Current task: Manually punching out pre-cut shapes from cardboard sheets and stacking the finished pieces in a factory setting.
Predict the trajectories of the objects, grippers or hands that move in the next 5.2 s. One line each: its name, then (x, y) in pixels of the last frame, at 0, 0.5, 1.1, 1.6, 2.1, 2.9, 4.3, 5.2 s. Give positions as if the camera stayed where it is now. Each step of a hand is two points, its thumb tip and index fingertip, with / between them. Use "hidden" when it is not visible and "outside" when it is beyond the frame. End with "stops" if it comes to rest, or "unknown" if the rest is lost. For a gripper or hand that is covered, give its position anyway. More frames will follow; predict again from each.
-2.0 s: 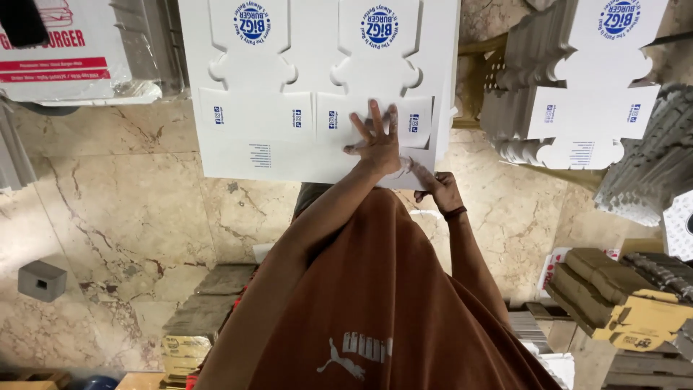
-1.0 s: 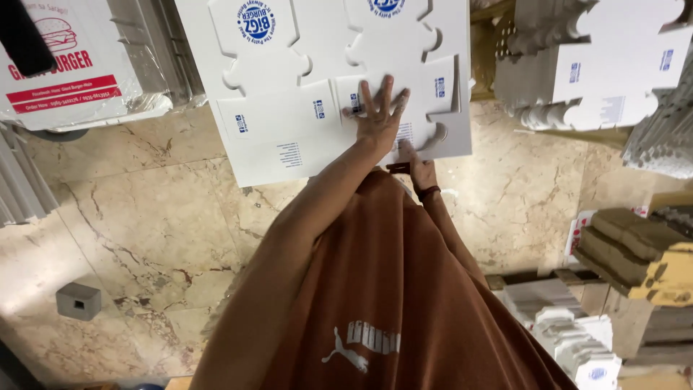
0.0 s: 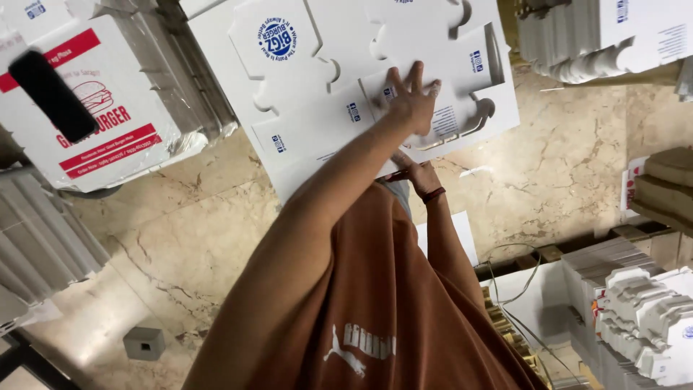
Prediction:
white die-cut cardboard sheets: (352, 67) (349, 53) (346, 58) (336, 63) (334, 61) (341, 60) (342, 70) (372, 62)
bunch of white burger box blanks: (424, 60) (426, 49) (449, 44) (444, 46) (431, 44) (499, 68) outside (573, 64)
left hand: (409, 120)/(439, 80) (447, 144)/(456, 105) (452, 61)/(456, 69) (418, 74)/(429, 72) (413, 79)/(430, 74) (410, 73)/(425, 73) (366, 253)/(355, 240) (281, 202)/(270, 189)
right hand: (393, 157)/(391, 153) (517, 112)/(505, 118) (462, 132)/(467, 136) (503, 109)/(486, 123) (472, 101)/(471, 100) (563, 141)/(574, 97) outside (434, 139)/(423, 146)

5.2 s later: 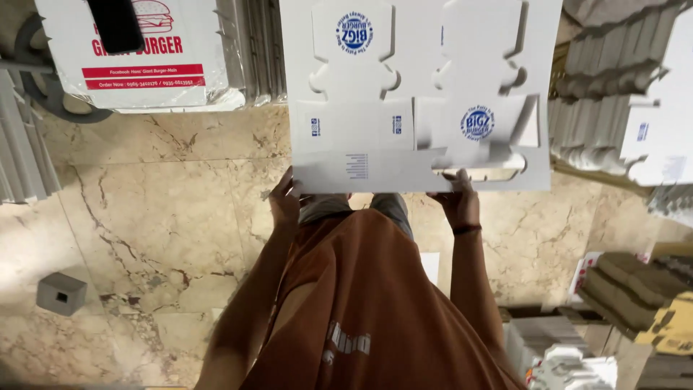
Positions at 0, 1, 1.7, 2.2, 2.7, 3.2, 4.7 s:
white die-cut cardboard sheets: (418, 87) (420, 88) (421, 94) (423, 90) (422, 101) (422, 105) (417, 78)
left hand: (297, 184)/(289, 168) (398, 143)/(367, 100) (385, 157)/(368, 108) (340, 165)/(372, 132) (323, 148)/(367, 132) (327, 155)/(364, 131) (352, 168)/(344, 161)
right hand: (458, 173)/(444, 176) (430, 171)/(426, 162) (422, 171)/(421, 164) (358, 186)/(350, 175) (341, 190)/(332, 186) (324, 204)/(317, 176) (375, 153)/(378, 157)

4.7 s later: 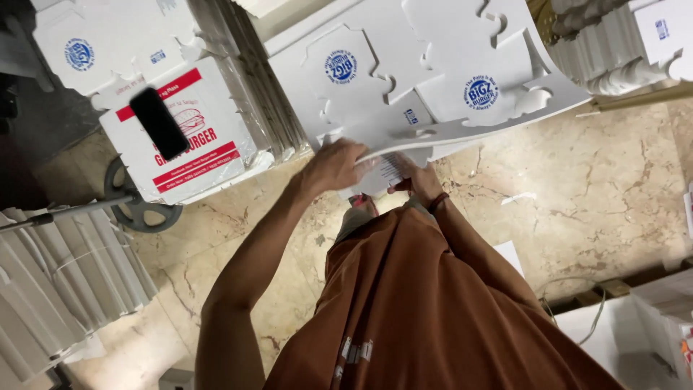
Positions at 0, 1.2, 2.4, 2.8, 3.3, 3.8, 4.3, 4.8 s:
white die-cut cardboard sheets: (406, 76) (391, 87) (410, 91) (416, 80) (400, 91) (395, 89) (400, 91) (399, 93)
bunch of white burger box blanks: (363, 114) (591, 262) outside outside stops
left hand: (372, 169)/(365, 168) (353, 187)/(348, 176) (372, 206)/(366, 209) (338, 143)/(310, 135) (321, 134)/(301, 107) (315, 137)/(297, 97) (315, 135)/(318, 110) (312, 138)/(317, 112)
right hand: (392, 153)/(398, 157) (667, 307)/(651, 273) outside (536, 26)/(544, 5) (496, 41)/(513, 28) (493, 43)/(503, 11) (501, 43)/(494, 27) (489, 46)/outside

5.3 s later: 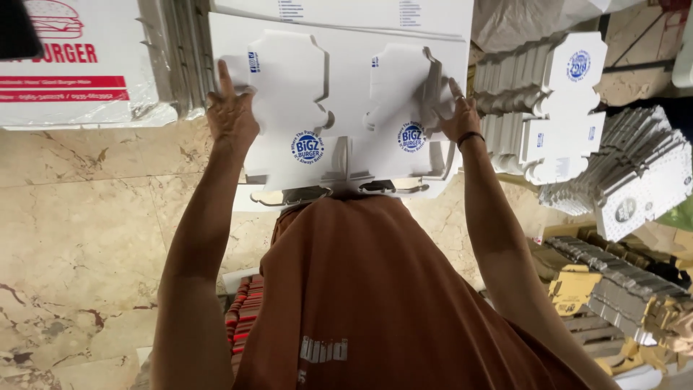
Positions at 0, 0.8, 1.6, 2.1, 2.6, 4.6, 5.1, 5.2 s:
white die-cut cardboard sheets: (346, 114) (345, 133) (352, 92) (350, 84) (358, 84) hidden hidden outside
left hand: (235, 119)/(250, 91) (230, 159)/(242, 141) (250, 79)/(257, 58) (243, 79)/(253, 57) (244, 76)/(241, 51) unknown
right hand: (433, 113)/(450, 78) (454, 164)/(481, 146) (436, 76)/(471, 53) (435, 65)/(441, 57) (453, 68)/(452, 49) unknown

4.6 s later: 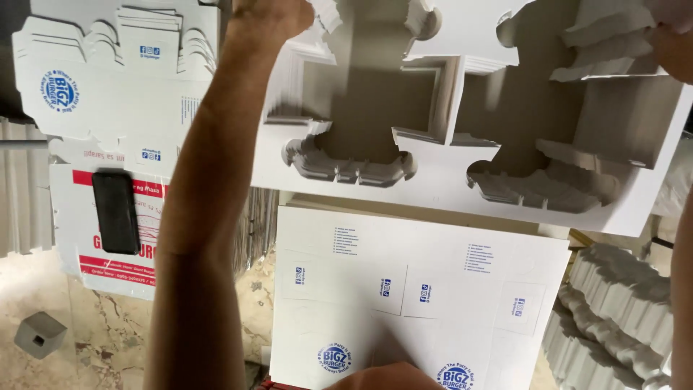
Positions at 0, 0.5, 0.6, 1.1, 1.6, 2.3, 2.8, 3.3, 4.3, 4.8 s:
white die-cut cardboard sheets: (403, 309) (403, 309) (403, 309) (395, 302) (391, 307) (396, 308) (402, 303) (396, 318) (398, 330) (404, 377)

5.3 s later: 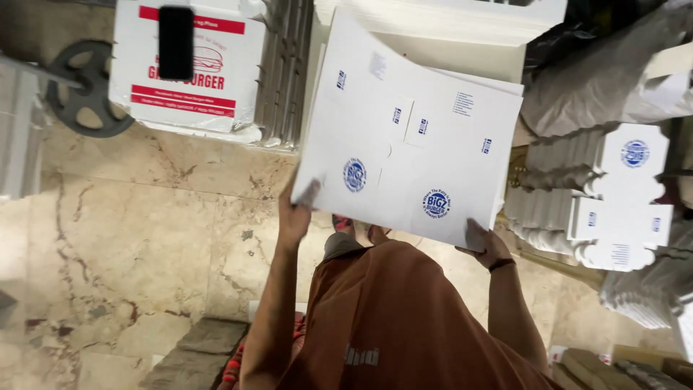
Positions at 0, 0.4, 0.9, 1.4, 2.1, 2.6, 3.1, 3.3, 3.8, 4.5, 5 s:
white die-cut cardboard sheets: (406, 146) (385, 162) (423, 139) (456, 82) (406, 162) (400, 159) (398, 161) (406, 159) (397, 159) stops
left hand: (313, 182)/(300, 161) (293, 223)/(289, 214) (247, 162)/(266, 171) outside (293, 213)/(280, 192) (437, 225)/(435, 180) (447, 225)/(453, 180) (459, 223)/(461, 174) (456, 216)/(457, 169) (453, 225)/(459, 190) (446, 244)/(449, 241)
right hand: (474, 218)/(471, 214) (476, 218)/(476, 226) (605, 185)/(587, 185) outside/(667, 55) (511, 240)/(516, 237) (464, 238)/(459, 235) (465, 241)/(457, 243) (469, 244)/(464, 244) (474, 237)/(469, 238) (479, 236)/(470, 234) (499, 228)/(475, 243)

